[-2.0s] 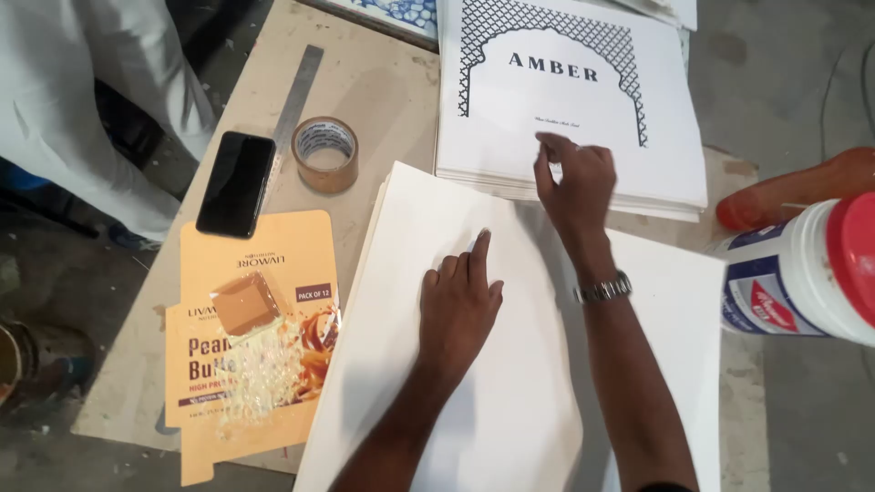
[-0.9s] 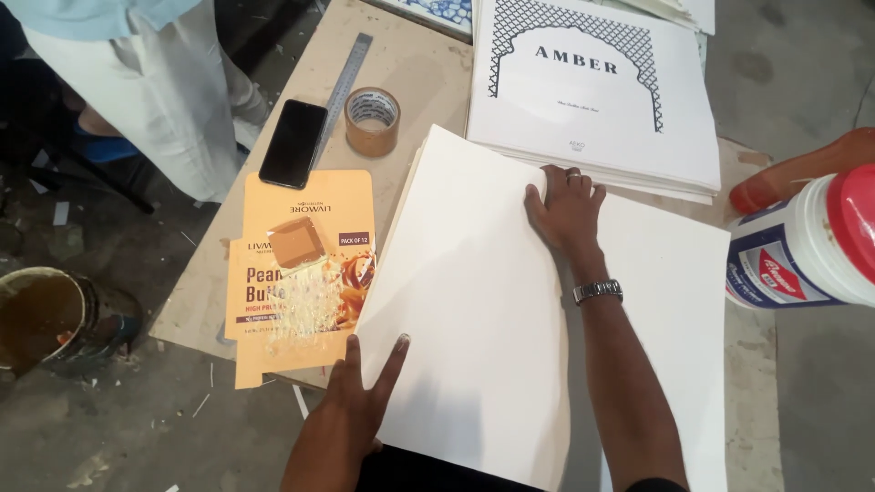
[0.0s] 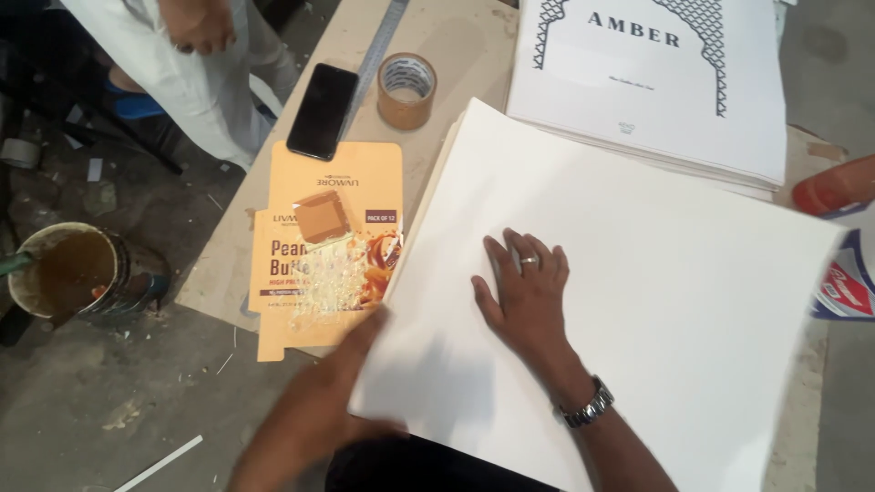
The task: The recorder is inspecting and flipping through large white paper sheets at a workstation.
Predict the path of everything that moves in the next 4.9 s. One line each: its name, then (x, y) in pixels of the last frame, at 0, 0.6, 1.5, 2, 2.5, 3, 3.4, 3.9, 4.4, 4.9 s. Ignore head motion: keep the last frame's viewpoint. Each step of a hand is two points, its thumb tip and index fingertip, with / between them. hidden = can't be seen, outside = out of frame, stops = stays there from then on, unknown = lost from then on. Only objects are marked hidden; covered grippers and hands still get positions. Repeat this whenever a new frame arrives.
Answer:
large white sheet printed AMBER on one side: (588, 314) (591, 306) (579, 312) (566, 313) (612, 327) (586, 323) (616, 321) (599, 314) (619, 316) (594, 313)
left hand: (396, 422)/(380, 312) (339, 285)/(324, 248) (312, 303)/(316, 277) (421, 197)/(425, 176) (462, 150)/(454, 105) (464, 148)/(469, 113) (466, 139)/(475, 117) (459, 136)/(471, 111) (451, 141)/(463, 131) (455, 130)/(470, 116)
right hand: (477, 282)/(492, 241) (469, 286)/(492, 235) (477, 282)/(505, 232) (483, 281)/(511, 230) stops

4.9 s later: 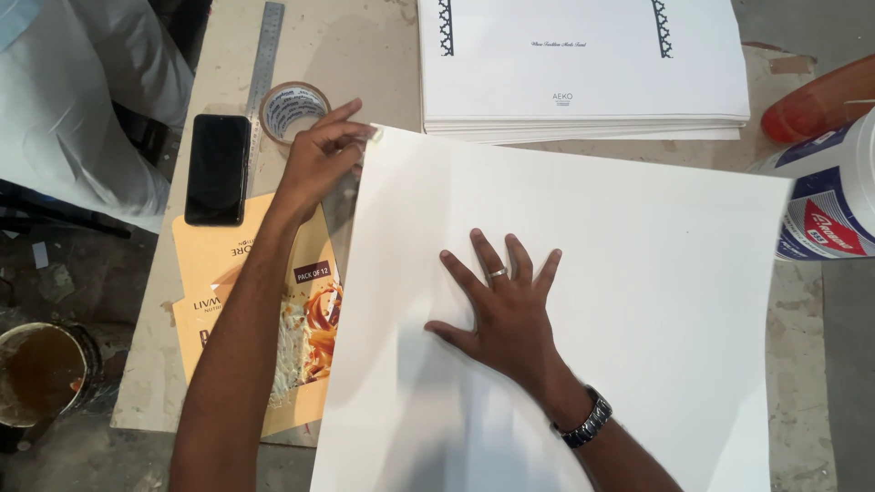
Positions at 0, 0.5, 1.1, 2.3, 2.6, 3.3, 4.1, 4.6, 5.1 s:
large white sheet printed AMBER on one side: (561, 321) (597, 325) (569, 339) (548, 341) (545, 340) (553, 340) (569, 331) (561, 337) (561, 344)
left hand: (360, 153)/(372, 131) (345, 251)/(362, 228) (324, 462)/(329, 457) outside/(326, 485) outside (355, 163)/(373, 137) (350, 144)/(368, 128) (339, 215)/(359, 205) (326, 432)/(334, 420)

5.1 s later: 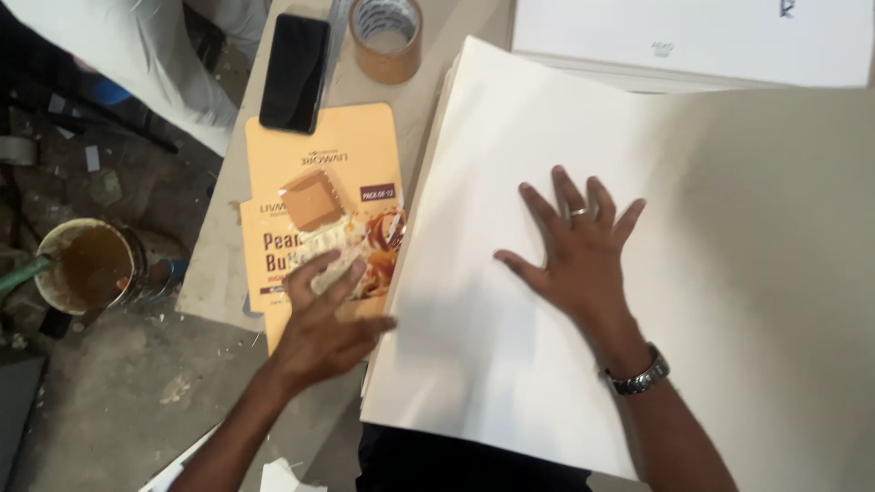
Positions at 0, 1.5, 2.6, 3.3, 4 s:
large white sheet printed AMBER on one side: (629, 280) (658, 348) outside outside (641, 1)
left hand: (378, 338)/(387, 327) (453, 453)/(477, 352) (506, 374)/(504, 326) (505, 374)/(499, 324) (510, 364)/(505, 310)
right hand: (499, 258)/(526, 192) (520, 444)/(527, 346) (594, 59)/(597, 37) (599, 71)/(602, 35) (555, 180)/(544, 168)

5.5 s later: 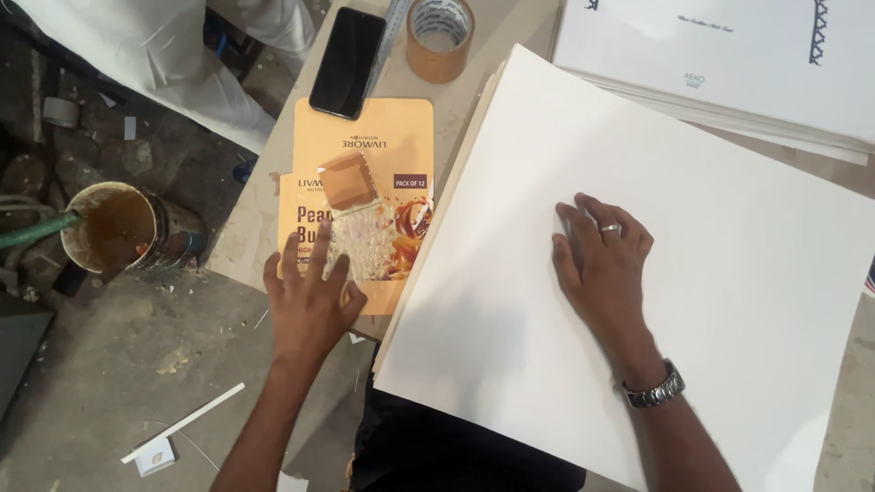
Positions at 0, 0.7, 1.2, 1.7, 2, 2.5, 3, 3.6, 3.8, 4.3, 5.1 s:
large white paper sheet: (622, 287) (622, 287) (622, 287) (622, 287) (622, 287) (651, 302) (653, 304) (673, 305) (671, 297) (727, 273) (740, 264)
left hand: (346, 281)/(337, 260) (319, 312)/(311, 294) (302, 294)/(304, 266) (297, 290)/(301, 261) (308, 274)/(324, 240) (454, 164)/(453, 124) (470, 172)/(463, 113) (482, 168)/(472, 106) (489, 118)/(493, 69) (510, 79)/(522, 49) (508, 68)/(527, 45)
right hand: (558, 241)/(563, 209) (559, 242)/(564, 210) (548, 245)/(563, 207) (547, 242)/(562, 205) (545, 241)/(560, 203) (535, 246)/(557, 197) (534, 246)/(556, 197) (539, 241)/(566, 196) stops

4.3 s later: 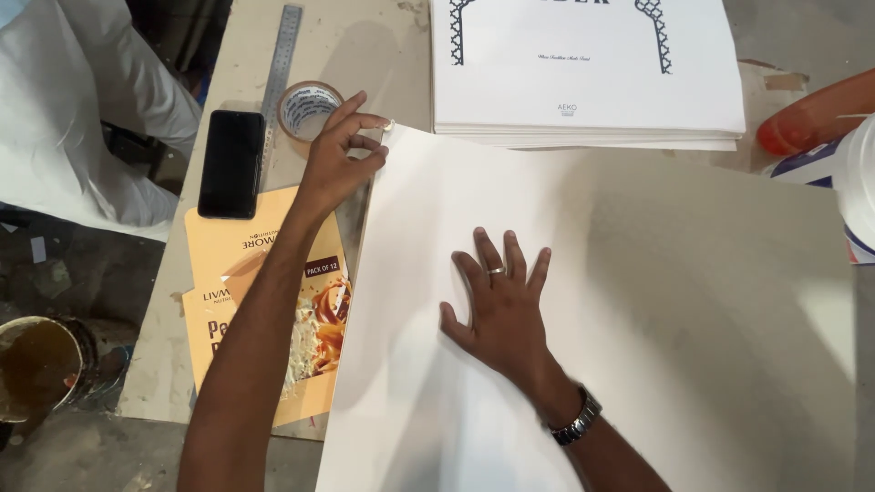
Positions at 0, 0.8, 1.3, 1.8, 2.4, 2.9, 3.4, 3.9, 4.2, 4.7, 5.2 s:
large white paper sheet: (581, 328) (587, 322) (585, 316) (549, 332) (544, 336) (541, 330) (547, 326) (551, 334) (548, 319) stops
left hand: (382, 155)/(385, 127) (377, 146)/(389, 122) (368, 187)/(381, 171) (340, 332)/(354, 323) outside outside (291, 453)/(309, 408) (350, 154)/(376, 131) (350, 162)/(375, 153) (350, 176)/(377, 172) (341, 344)/(347, 337)
right hand: (445, 307)/(461, 256) (445, 306)/(462, 255) (444, 304)/(462, 254) (445, 305)/(462, 253) (448, 303)/(460, 254) (446, 306)/(459, 256) (443, 303)/(458, 251) (424, 322)/(443, 259) stops

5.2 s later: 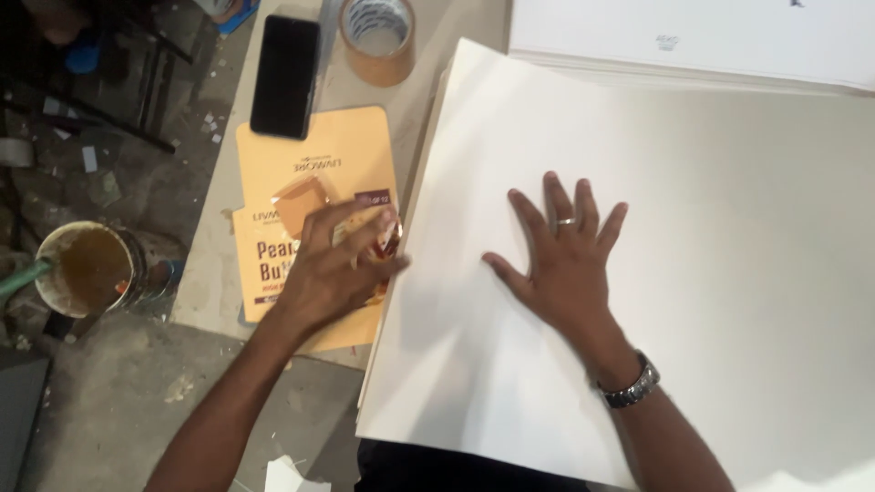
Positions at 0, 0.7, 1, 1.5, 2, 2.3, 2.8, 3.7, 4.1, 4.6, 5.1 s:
large white paper sheet: (629, 273) (605, 277) (638, 283) (638, 287) (614, 292) (620, 287) (603, 273) (615, 290) (610, 283) stops
left hand: (395, 272)/(403, 264) (349, 438)/(343, 438) (375, 453)/(404, 428) (346, 459)/(366, 421) (381, 372)/(392, 321) (407, 207)/(428, 170) (308, 310)/(307, 270) (417, 107)/(435, 76) (431, 100)/(444, 86) (401, 207)/(414, 201) (360, 384)/(364, 377)

